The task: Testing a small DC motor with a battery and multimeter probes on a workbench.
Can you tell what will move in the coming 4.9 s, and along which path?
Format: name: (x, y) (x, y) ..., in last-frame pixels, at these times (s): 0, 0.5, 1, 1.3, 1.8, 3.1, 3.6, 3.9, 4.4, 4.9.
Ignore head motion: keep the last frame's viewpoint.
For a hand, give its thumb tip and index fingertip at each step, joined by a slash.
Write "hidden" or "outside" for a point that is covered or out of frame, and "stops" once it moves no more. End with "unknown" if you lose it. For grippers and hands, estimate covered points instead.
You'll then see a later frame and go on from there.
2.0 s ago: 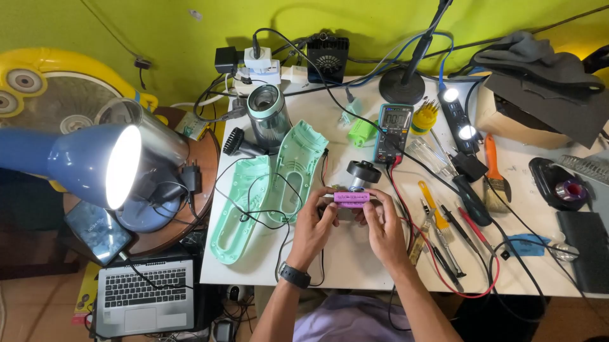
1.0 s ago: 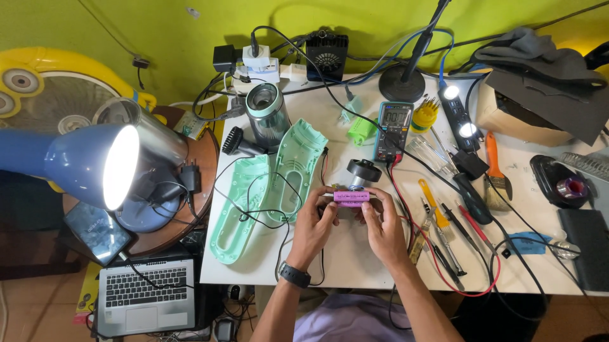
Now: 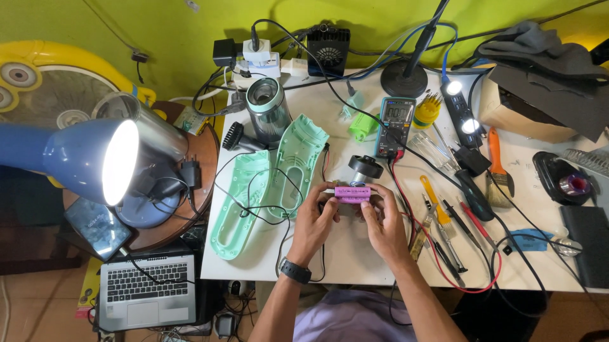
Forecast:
DC motor with black impeller: (364, 170) (364, 170) (364, 170) (364, 170) (363, 171) (365, 169) (372, 176) stops
small black charging socket on wires: (326, 147) (326, 147) (326, 147) (326, 147) (328, 142) (356, 149) hidden hidden hidden hidden
left hand: (334, 198)/(338, 184) (335, 200)/(337, 185) (335, 200)/(338, 184) (334, 199)/(338, 184) (334, 199)/(337, 185) (335, 199)/(332, 187) (335, 196)/(335, 184) (346, 206)/(344, 180) (337, 207)/(339, 177) (336, 204)/(343, 184)
right hand: (367, 205)/(368, 186) (365, 204)/(367, 184) (365, 203)/(367, 184) (365, 203)/(367, 184) (364, 203)/(369, 189) (347, 215)/(355, 190) (337, 221)/(352, 190) (344, 215)/(358, 190) (339, 215)/(342, 192) (358, 206)/(369, 184)

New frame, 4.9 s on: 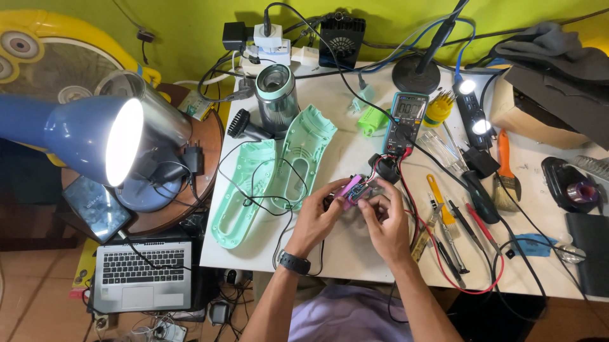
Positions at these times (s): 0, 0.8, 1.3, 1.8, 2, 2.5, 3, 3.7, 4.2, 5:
purple battery pack with circuit board: (352, 190) (351, 182) (343, 176) (344, 176) (344, 177) (343, 176) (340, 174) (330, 179) stops
DC motor with black impeller: (384, 169) (383, 168) (380, 171) (380, 171) (380, 171) (379, 170) (376, 169) stops
black charger cable with barrel plug: hidden hidden hidden hidden hidden (326, 197) (331, 199) (340, 211) (410, 204) (370, 206)
black multimeter probe: (462, 219) (462, 219) (462, 219) (462, 219) (462, 219) (462, 219) (462, 219) (466, 220) (464, 219) (428, 234)
left hand: (341, 198)/(350, 178) (337, 195)/(339, 174) (332, 193)/(333, 170) (333, 192)/(332, 169) (333, 192)/(332, 169) (336, 194)/(336, 169) (344, 193)/(337, 169) (355, 204)/(358, 209) (423, 208)/(423, 205) (378, 211)/(381, 203)
right hand: (363, 202)/(376, 180) (361, 200)/(370, 180) (356, 201)/(354, 192) (357, 201)/(353, 195) (356, 201)/(352, 195) (374, 193)/(383, 187) (368, 187)/(383, 181) (454, 221)/(460, 212) (464, 228)/(473, 220) (427, 242)/(423, 228)

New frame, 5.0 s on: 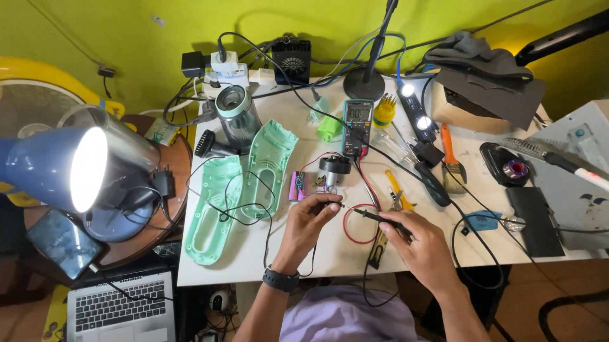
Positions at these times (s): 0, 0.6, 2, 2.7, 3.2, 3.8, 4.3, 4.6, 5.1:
black multimeter probe: (383, 220) (371, 218) (340, 236) (335, 231) (335, 231) (335, 232) (336, 232) (336, 233) (346, 224)
red multimeter probe: (428, 205) (428, 205) (381, 225) (348, 209) (347, 209) (348, 209) (348, 210) (348, 210) (354, 224)
left hand: (338, 206)/(340, 200) (333, 208)/(328, 200) (335, 217)/(323, 181) (336, 222)/(328, 183) (336, 223)/(328, 183) (335, 222)/(328, 184) (336, 223)/(328, 185) (336, 223)/(327, 184) (334, 217)/(321, 187)
right hand: (383, 228)/(380, 216) (372, 224)/(370, 213) (377, 209)/(373, 200) (337, 205)/(334, 202) (336, 204)/(333, 203) (336, 204)/(332, 204) (337, 205)/(333, 204) (336, 205)/(333, 204) (335, 228)/(338, 213)

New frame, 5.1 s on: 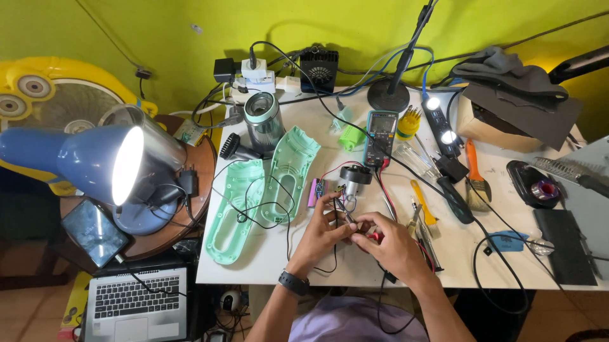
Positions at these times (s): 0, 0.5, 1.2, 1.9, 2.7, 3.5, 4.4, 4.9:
black charger cable with barrel plug: (341, 209) (337, 211) (340, 217) (321, 215) (330, 221) (306, 217) (304, 193) (311, 176)
black multimeter probe: (365, 234) (375, 239) (445, 218) (439, 214) stops
red multimeter probe: (374, 235) (390, 246) (421, 234) (452, 223) stops
small black charging socket on wires: hidden hidden hidden hidden hidden (376, 181) (370, 156) (332, 164)
left hand: (354, 226)/(342, 195) (342, 211)/(339, 208) (348, 217)/(344, 211) (322, 217)/(316, 213) (334, 228)/(335, 214) (309, 214)/(310, 205) (309, 198)/(308, 186) (312, 180)/(313, 171)
right hand: (354, 238)/(358, 222) (374, 246)/(371, 236) (427, 216)/(441, 199) (358, 202)/(358, 194) (360, 199)/(361, 191) (378, 195)/(382, 184) (371, 161)/(375, 153) (327, 167)/(324, 156)

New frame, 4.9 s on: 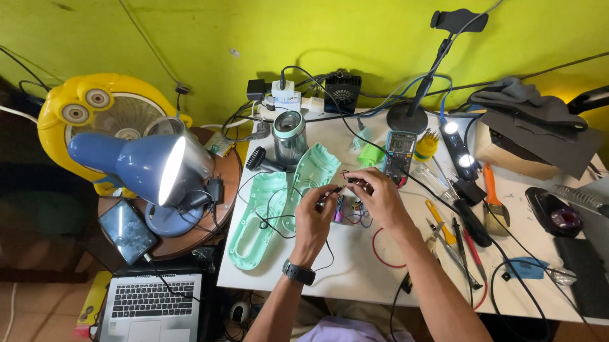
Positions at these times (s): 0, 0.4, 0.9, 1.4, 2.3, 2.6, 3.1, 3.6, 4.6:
black charger cable with barrel plug: (333, 191) (317, 182) (322, 182) (322, 180) (330, 183) (299, 173) (342, 240) (337, 240) (353, 245)
small black charging socket on wires: (353, 181) (333, 178) (333, 179) (332, 177) (338, 180) (359, 173) (380, 174) (388, 177) hidden
left hand: (334, 195)/(335, 186) (316, 184)/(319, 177) (322, 182)/(323, 177) (325, 180)/(325, 175) (330, 186)/(328, 186) (300, 174)/(298, 173) (347, 236)/(354, 230) (348, 234)/(350, 235) (358, 237)/(362, 234)
right hand: (348, 183)/(346, 173) (330, 179)/(326, 169) (333, 182)/(329, 175) (332, 181)/(330, 175) (337, 182)/(333, 177) (357, 175)/(356, 168) (377, 176)/(377, 168) (394, 178)/(392, 173) (465, 255)/(470, 239)

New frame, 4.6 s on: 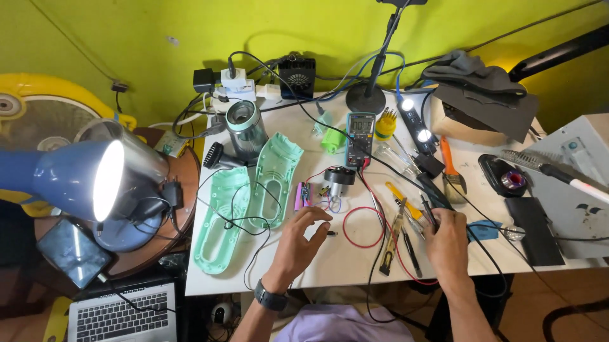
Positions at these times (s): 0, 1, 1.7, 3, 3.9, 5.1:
black multimeter probe: (428, 213) (329, 206) (345, 199) (322, 197) stops
red multimeter probe: (428, 221) (284, 207) (279, 204) (285, 196) stops
left hand: (327, 224)/(330, 220) (279, 212)/(272, 179) (293, 198)/(291, 186) (298, 193)/(297, 186) (297, 194)/(296, 189) (293, 199)/(294, 197)
right hand: (430, 226)/(433, 211) (341, 194)/(328, 183) (343, 188)/(342, 182) (322, 196)/(317, 189) stops

